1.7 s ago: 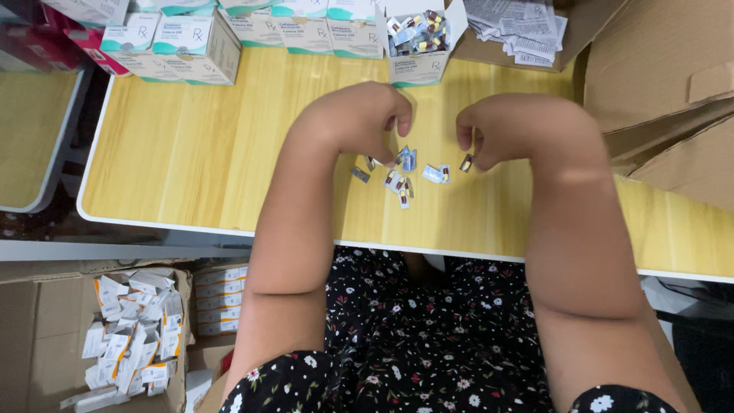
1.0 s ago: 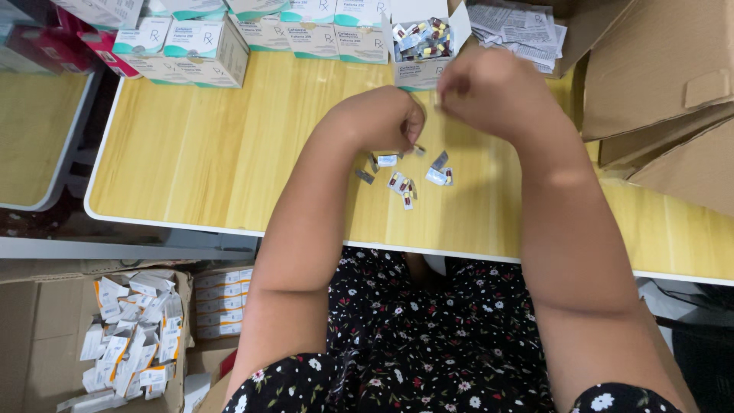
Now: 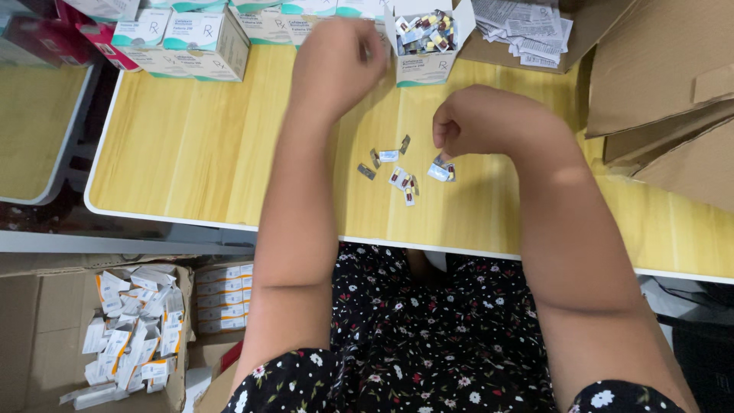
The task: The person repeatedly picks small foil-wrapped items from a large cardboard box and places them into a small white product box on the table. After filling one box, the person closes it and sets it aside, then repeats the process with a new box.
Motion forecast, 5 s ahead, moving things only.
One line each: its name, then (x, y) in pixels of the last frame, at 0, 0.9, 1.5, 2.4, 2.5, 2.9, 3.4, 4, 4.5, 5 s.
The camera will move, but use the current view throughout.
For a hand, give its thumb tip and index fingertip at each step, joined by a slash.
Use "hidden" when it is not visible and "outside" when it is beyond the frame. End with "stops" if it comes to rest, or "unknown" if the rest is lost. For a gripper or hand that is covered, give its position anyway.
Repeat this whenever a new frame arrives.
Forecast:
white and teal Rx medicine box: (425, 47) (425, 47) (427, 50) (419, 77) (418, 72) (421, 69) (422, 73) (427, 83) stops
foil-wrapped capsule: (405, 143) (424, 121) hidden hidden hidden hidden hidden hidden hidden hidden
left hand: (382, 52)/(374, 53) (420, 131)/(408, 119) (405, 34)/(374, 6) (406, 116)/(403, 40) (402, 115)/(391, 52) (409, 111)/(397, 44) (411, 113)/(402, 56) (420, 122)/(415, 70) (415, 115)/(408, 63) (417, 118)/(408, 68)
right hand: (449, 158)/(447, 144) (460, 40)/(473, 35) (461, 58)/(495, 34) (431, 115)/(433, 65) (436, 110)/(437, 56) (438, 107)/(444, 62) (428, 159)/(459, 145) (455, 48)/(441, 33) (434, 87)/(449, 47) (415, 88)/(436, 56)

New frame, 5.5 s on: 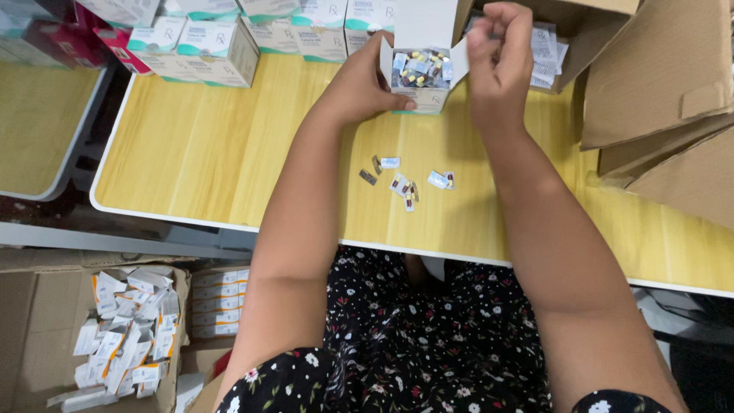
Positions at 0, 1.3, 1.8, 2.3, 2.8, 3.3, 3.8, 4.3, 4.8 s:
white and teal Rx medicine box: (421, 76) (432, 78) (439, 81) (431, 81) (427, 83) (426, 81) stops
left hand: (414, 108)/(405, 50) (432, 120)/(398, 16) (416, 85)/(421, 50) (407, 67)/(411, 34) (423, 76)/(429, 34) (418, 64)/(419, 46) (419, 67)/(427, 38) (418, 76)/(417, 69) (416, 98)/(426, 77)
right hand: (469, 35)/(485, 18) (448, 63)/(452, 37) (460, 58)/(462, 36) (436, 78)/(439, 61) (452, 70)/(433, 70) (451, 90)/(434, 64) (452, 78)/(436, 63) (433, 96)/(434, 76) (432, 85)/(440, 77)

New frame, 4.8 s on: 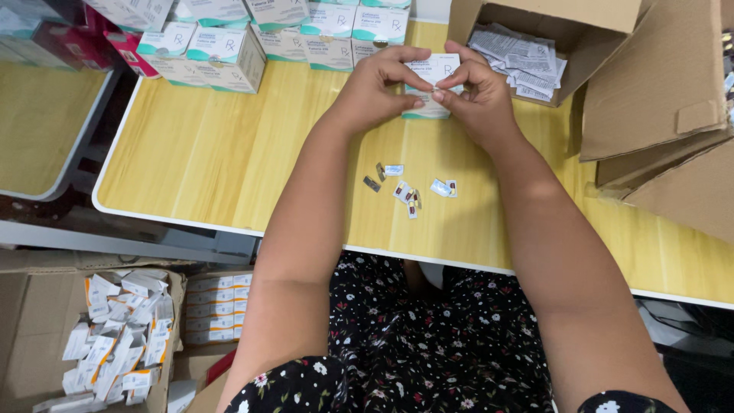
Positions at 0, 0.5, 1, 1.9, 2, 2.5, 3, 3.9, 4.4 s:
white and teal Rx medicine box: (431, 86) (429, 83) (333, 16) hidden hidden hidden hidden hidden hidden
white and teal Rx medicine box: hidden hidden hidden hidden hidden (718, 315) (718, 315) (721, 311) outside
left hand: (420, 107)/(429, 87) (424, 103)/(415, 91) (304, 29)/outside (471, 95)/(476, 89) (464, 196)/(476, 183) (653, 330)/(662, 329) (626, 299)/(628, 304) (620, 299)/(620, 303) (629, 328)/(655, 274)
right hand: (435, 95)/(443, 87) (429, 103)/(444, 69) (428, 89)/(431, 77) (707, 269)/(707, 274) outside (616, 374)/(623, 368) (642, 363)/(665, 340) (664, 372)/(663, 372) (657, 338)/(665, 330)

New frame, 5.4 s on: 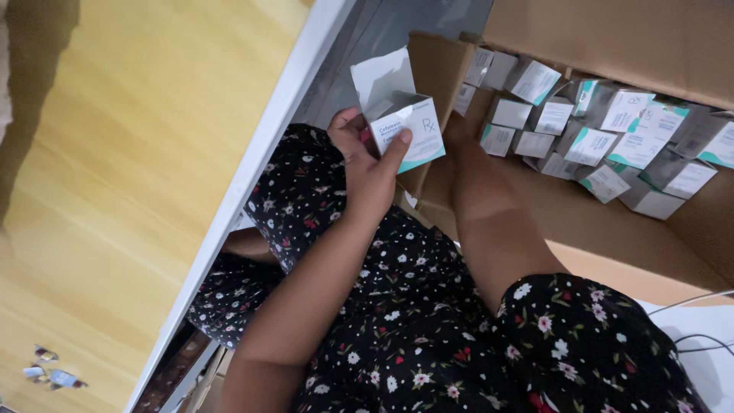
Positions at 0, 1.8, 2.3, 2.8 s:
white and teal Rx medicine box: (401, 124) hidden outside outside
foil-wrapped capsule: hidden hidden (15, 314) outside
left hand: (404, 135)/(358, 110) (391, 301)/(389, 261) outside outside
right hand: (426, 111)/(426, 110) (482, 57)/(482, 58) (55, 303)/(53, 323) outside

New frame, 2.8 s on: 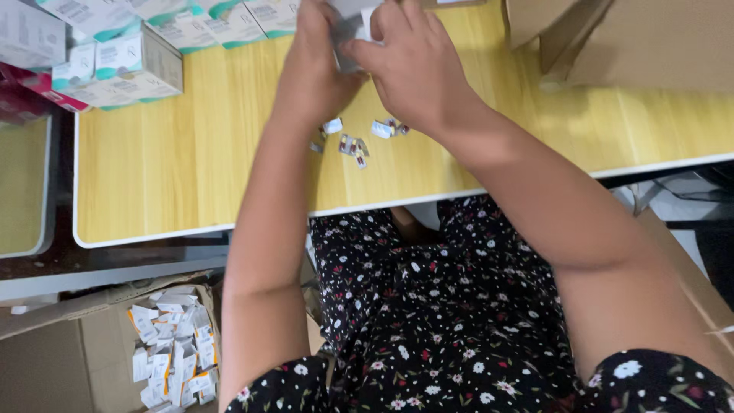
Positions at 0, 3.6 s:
white and teal Rx medicine box: (353, 34) (375, 32)
left hand: (365, 65)/(331, 12) (385, 59)/outside
right hand: (371, 57)/(357, 51) (413, 30)/(396, 28)

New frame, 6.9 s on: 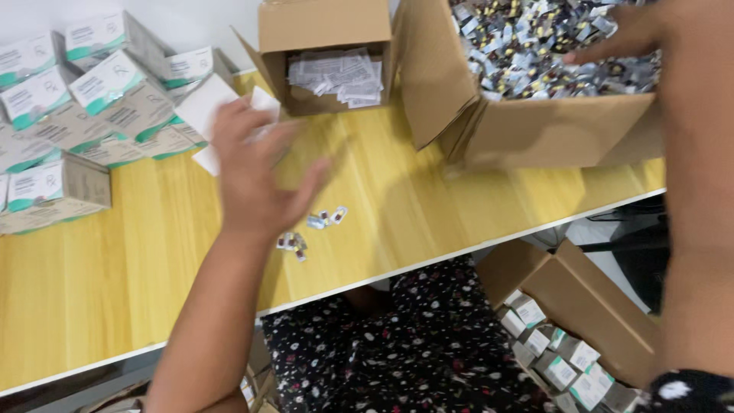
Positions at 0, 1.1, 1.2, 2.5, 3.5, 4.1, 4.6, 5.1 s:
handful of foil-wrapped capsules: hidden (512, 41) (511, 40) (256, 192) (316, 193) stops
handful of foil-wrapped capsules: hidden hidden hidden hidden hidden (561, 77) (533, 45) (477, 57)
left hand: (327, 156)/(290, 119) (501, 55)/(501, 48) (501, 54)/(501, 48) (284, 190)/(272, 172) (335, 249)/(281, 174) (541, 99)/(551, 57) (508, 94)/(519, 66) unknown

